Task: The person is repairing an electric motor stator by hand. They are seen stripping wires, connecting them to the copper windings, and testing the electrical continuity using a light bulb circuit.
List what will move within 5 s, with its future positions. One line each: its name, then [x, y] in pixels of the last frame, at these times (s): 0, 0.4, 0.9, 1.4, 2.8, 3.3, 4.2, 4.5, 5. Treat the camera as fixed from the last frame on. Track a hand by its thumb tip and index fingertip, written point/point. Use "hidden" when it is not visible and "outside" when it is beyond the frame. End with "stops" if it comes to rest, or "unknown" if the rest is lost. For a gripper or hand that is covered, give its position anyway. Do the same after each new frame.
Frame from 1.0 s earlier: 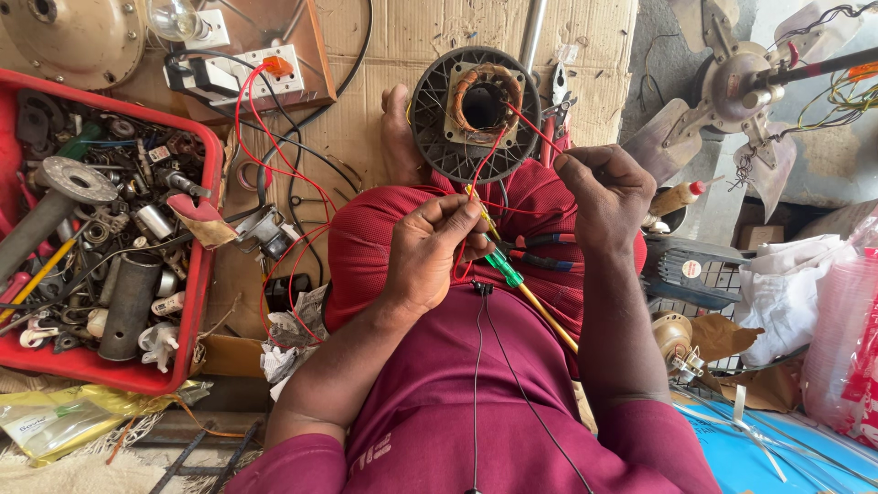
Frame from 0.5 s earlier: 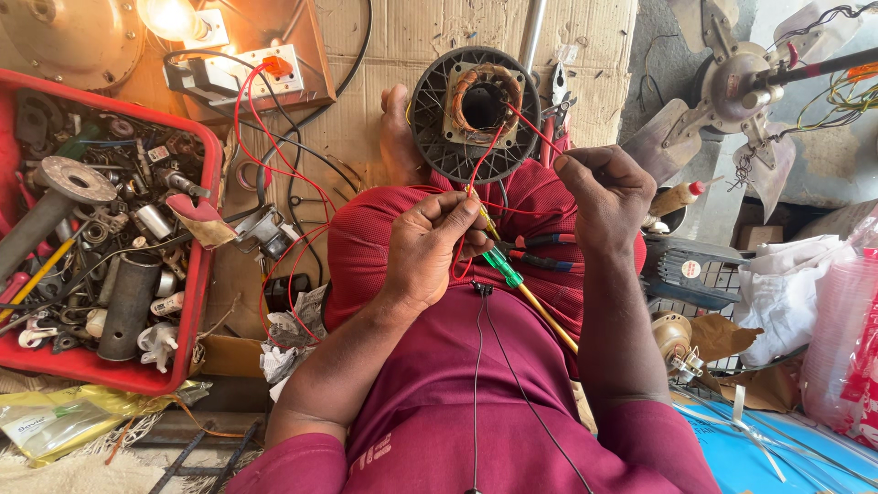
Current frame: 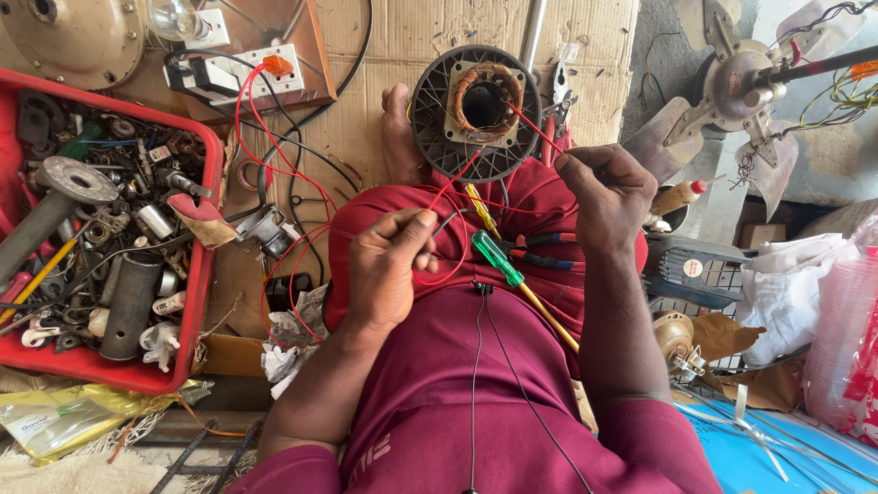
red test leads with orange plug: [327, 199] [326, 199] [327, 198] [326, 198] [332, 242] [350, 189] [354, 187] [355, 190] [338, 160]
left hand: [424, 220]/[431, 220] [411, 223]/[416, 225] [410, 220]/[415, 223] [413, 219]/[416, 223] [243, 148]/[258, 158] [260, 47]/[273, 60] [283, 51]/[292, 63] [323, 120]/[247, 79] [438, 144]/[416, 117]
right hand: [566, 163]/[567, 159] [567, 162]/[568, 158] [567, 161]/[570, 158] [566, 161]/[569, 158] [642, 174]/[640, 173] [644, 179]/[645, 175] [628, 159]/[629, 156] [648, 175]/[664, 164] [579, 187]/[584, 168]

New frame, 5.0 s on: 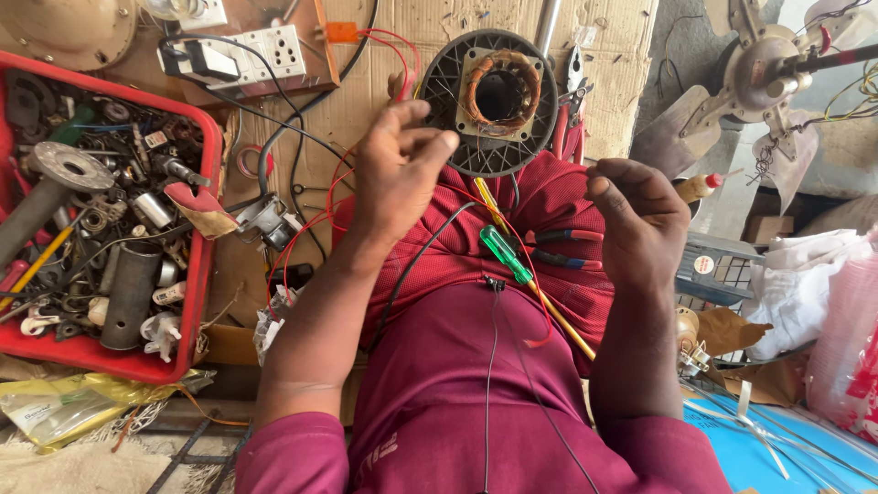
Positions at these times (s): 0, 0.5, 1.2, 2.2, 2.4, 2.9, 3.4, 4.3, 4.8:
left hand: [450, 136]/[426, 106] [474, 128]/[423, 79] [466, 127]/[440, 89] [466, 129]/[452, 103] [462, 133]/[450, 103] [459, 137]/[433, 92] [460, 137]/[400, 79] [458, 137]/[402, 77] [460, 147]/[410, 74]
right hand: [596, 185]/[602, 165] [496, 162]/[484, 156] [484, 158]/[476, 158] [481, 161]/[488, 154] [501, 146]/[490, 146] [487, 136]/[480, 140] [491, 136]/[473, 141] [504, 143]/[487, 149] [502, 149]/[491, 151]

